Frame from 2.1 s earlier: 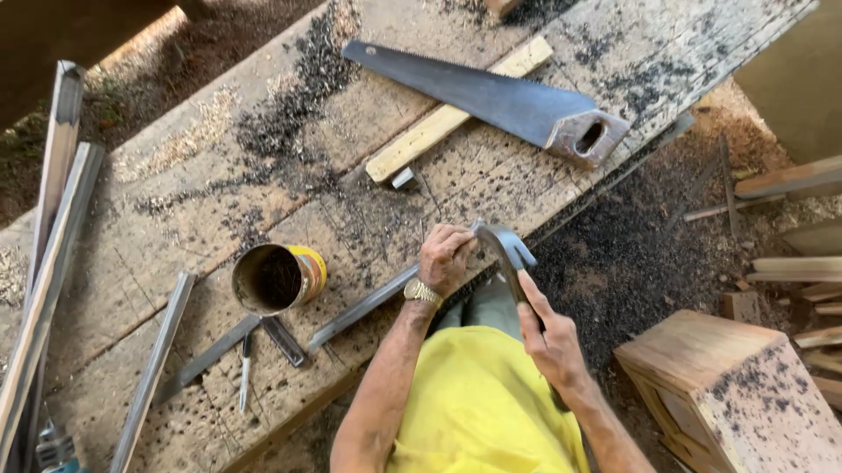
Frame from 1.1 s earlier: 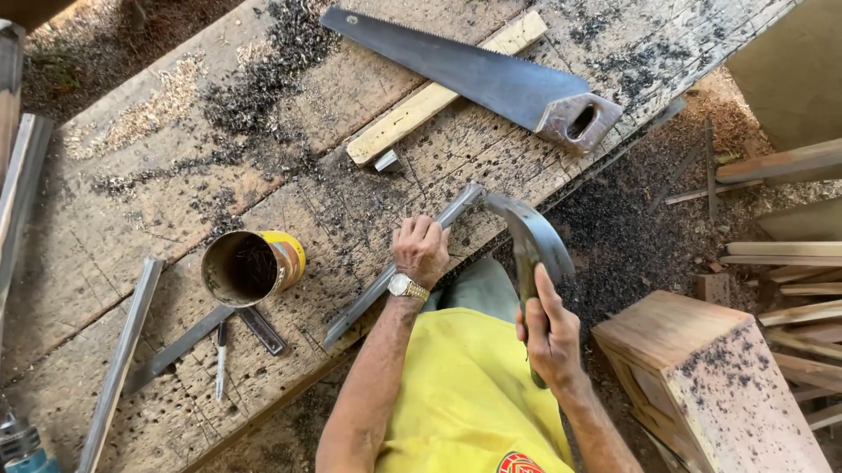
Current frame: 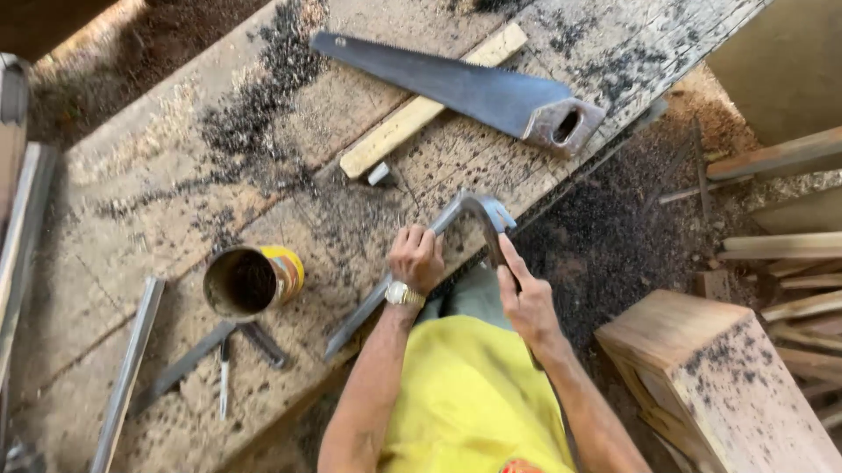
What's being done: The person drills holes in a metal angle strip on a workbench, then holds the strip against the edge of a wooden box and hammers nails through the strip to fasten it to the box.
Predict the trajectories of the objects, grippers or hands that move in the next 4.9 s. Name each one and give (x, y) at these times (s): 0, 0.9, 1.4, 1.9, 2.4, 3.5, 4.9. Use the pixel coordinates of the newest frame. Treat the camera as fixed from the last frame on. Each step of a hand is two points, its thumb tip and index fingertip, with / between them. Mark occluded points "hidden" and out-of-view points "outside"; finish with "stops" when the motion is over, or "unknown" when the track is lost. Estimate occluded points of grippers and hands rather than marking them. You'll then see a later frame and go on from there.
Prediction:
claw hammer: (499, 247) (548, 310) (513, 313) (509, 315) (512, 316) (467, 282) (511, 313)
grey angle strip with mitred ends: (397, 276) (423, 229) (431, 224) (432, 222) (442, 224) (417, 234) (410, 242)
left hand: (439, 238)/(432, 241) (394, 234)/(386, 237) (408, 242)/(397, 220) (406, 233)/(402, 235) (421, 223)/(418, 220) (420, 239)/(417, 234) (404, 270)/(395, 267)
right hand: (508, 285)/(514, 251) (550, 340)/(559, 306) (517, 339)/(521, 304) (512, 342)/(515, 308) (514, 339)/(519, 305) (477, 312)/(477, 277) (498, 337)/(498, 308)

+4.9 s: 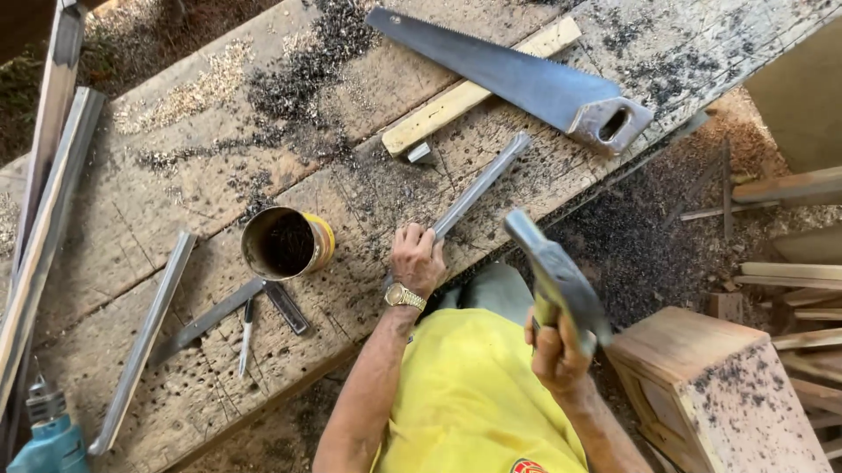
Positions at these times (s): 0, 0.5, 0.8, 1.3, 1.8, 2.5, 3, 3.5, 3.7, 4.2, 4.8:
claw hammer: (553, 292) (500, 257) (536, 283) (541, 293) (531, 314) (550, 324) (538, 314) (528, 347) (526, 345) (518, 335) (492, 330)
grey angle strip with mitred ends: (459, 210) (458, 213) (443, 206) (398, 212) (398, 212) (398, 212) (398, 212) (418, 262) (417, 263) (412, 265) (410, 264)
left hand: (440, 243)/(432, 238) (440, 243)/(432, 237) (432, 245)/(418, 234) (308, 257)/(304, 248) (310, 251)/(310, 250) (245, 245)/(244, 243) (370, 297)/(365, 285) (388, 288)/(381, 282) (392, 288)/(389, 285) (395, 293)/(392, 289) (397, 295)/(395, 290)
right hand: (534, 315)/(541, 284) (516, 291)/(521, 257) (539, 319)/(546, 285) (550, 325)/(555, 294) (538, 340)/(541, 307) (567, 350)/(557, 320) (556, 341)/(545, 309) (544, 368)/(530, 336) (542, 368)/(528, 336) (531, 354)/(517, 324) (505, 346)/(490, 315)

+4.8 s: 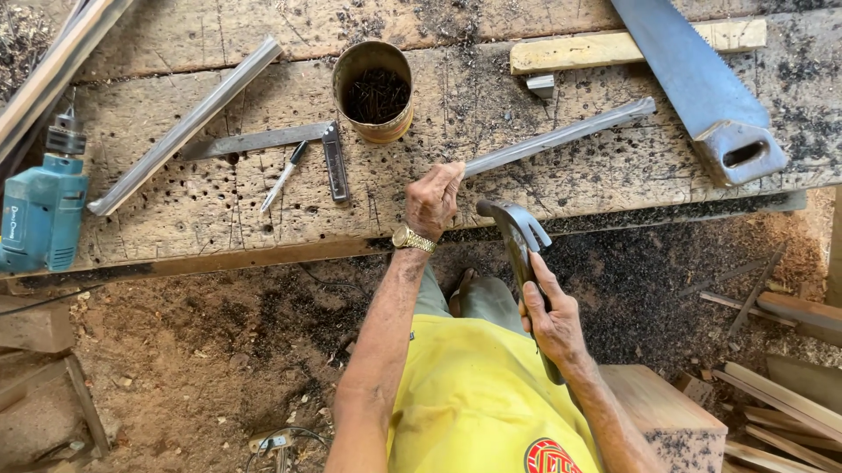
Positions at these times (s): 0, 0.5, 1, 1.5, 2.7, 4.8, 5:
claw hammer: (525, 268) (515, 238) (494, 225) (535, 243) (565, 243) hidden outside
grey angle strip with mitred ends: (542, 142) (526, 146) (524, 151) (521, 139) (519, 127) outside outside
left hand: (460, 171)/(462, 165) (460, 174)/(457, 157) (459, 174)/(455, 159) (451, 168)/(443, 157) (457, 161)/(450, 149) (674, 373)/(649, 354) (662, 427)/(642, 405)
right hand: (526, 290)/(534, 255) (513, 270)/(522, 234) (506, 264)/(511, 226) (534, 273)/(548, 237) (528, 262)/(538, 235) (425, 437)/(410, 438) outside

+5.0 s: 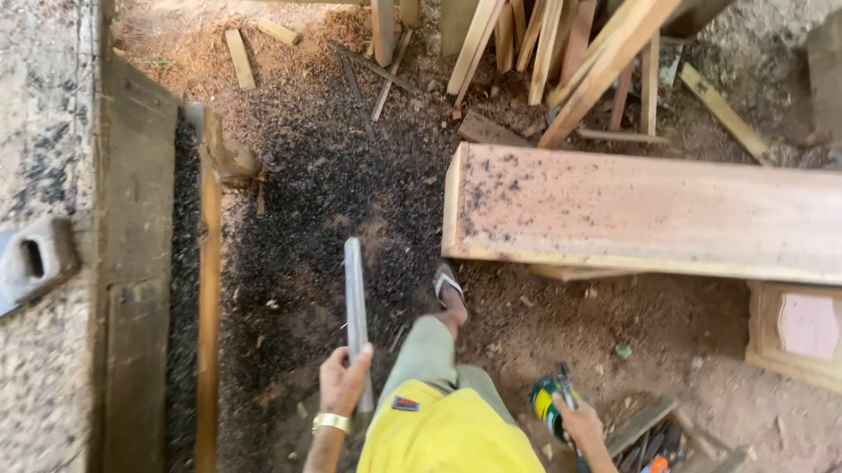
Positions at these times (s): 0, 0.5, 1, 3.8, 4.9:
claw hammer: (567, 394) (547, 317) (508, 241) (496, 224) (496, 224)
grey angle strip with mitred ends: (357, 322) (391, 254) (410, 206) (400, 204) (407, 188)
left hand: (364, 354)/(362, 359) (398, 272)/(389, 279) (413, 217)/(397, 220) (402, 204)/(396, 208) (395, 205)/(387, 211)
right hand: (551, 406)/(562, 420) (541, 324)/(558, 323) (498, 250)/(496, 232) unknown

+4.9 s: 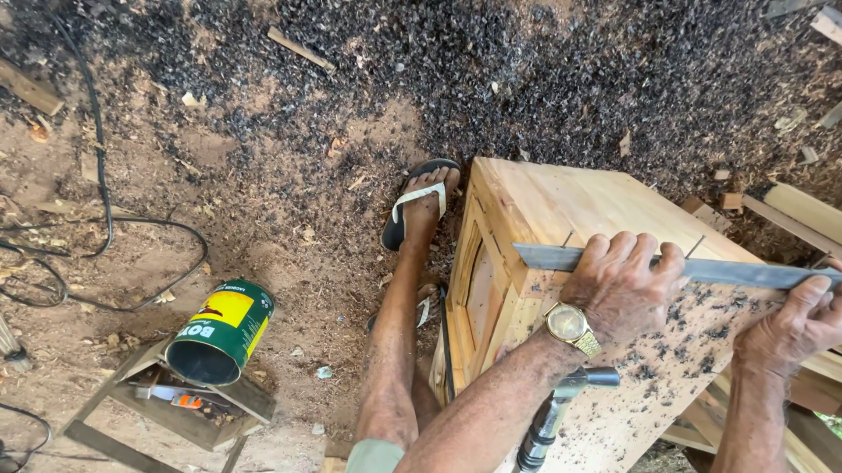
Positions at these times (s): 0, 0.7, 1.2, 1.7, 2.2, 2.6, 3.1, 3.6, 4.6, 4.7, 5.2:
grey angle strip with mitred ends: (684, 269) (661, 273) (666, 263) (671, 260) (669, 263) (672, 272) (670, 263) (672, 264) (682, 282) stops
left hand: (673, 281)/(665, 251) (681, 293)/(653, 263) (693, 301)/(658, 265) (699, 285)/(658, 264) (697, 286)/(658, 264) (693, 288)/(664, 263) (689, 282)/(664, 261) (692, 288)/(664, 260) (678, 298)/(667, 273) stops
right hand: (811, 287)/(808, 276) (799, 292)/(810, 282) (800, 285)/(811, 275) (798, 282)/(804, 276) (796, 284)/(803, 280) (793, 288)/(807, 282) (789, 283)/(804, 271) (799, 287)/(813, 278) (809, 301)/(830, 290) stops

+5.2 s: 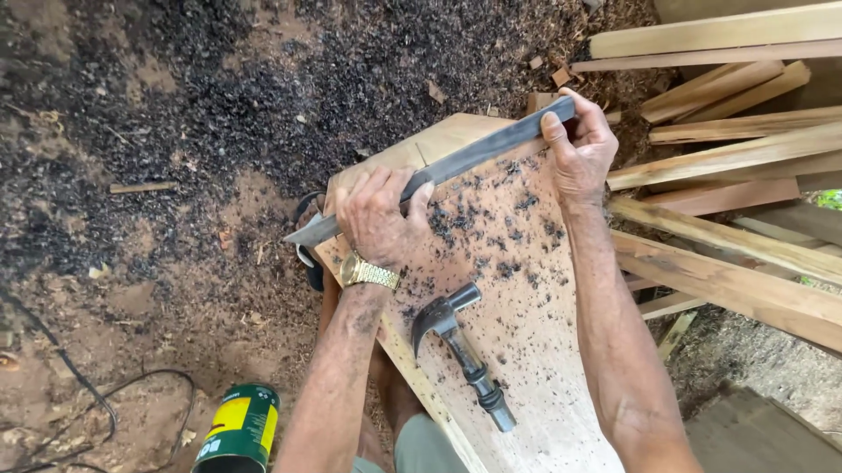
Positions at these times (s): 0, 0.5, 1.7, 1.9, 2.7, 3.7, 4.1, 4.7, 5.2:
claw hammer: (460, 349) (460, 349) (460, 349) (460, 349) (499, 352) (419, 83) (381, 3) (408, 5) outside
grey angle strip with mitred ends: (434, 172) (449, 162) (435, 176) (438, 178) (417, 159) (410, 170) (407, 166) stops
left hand: (422, 184)/(409, 170) (428, 180)/(417, 171) (428, 183)/(412, 170) (431, 185)/(415, 171) (414, 171)/(397, 166) stops
right hand: (546, 114)/(563, 91) (543, 114)/(558, 93) (550, 118)/(563, 94) (551, 126)/(565, 100) (510, 391)/(527, 357) (451, 94)/(422, 56) (410, 0)/outside (443, 22)/(436, 6) outside

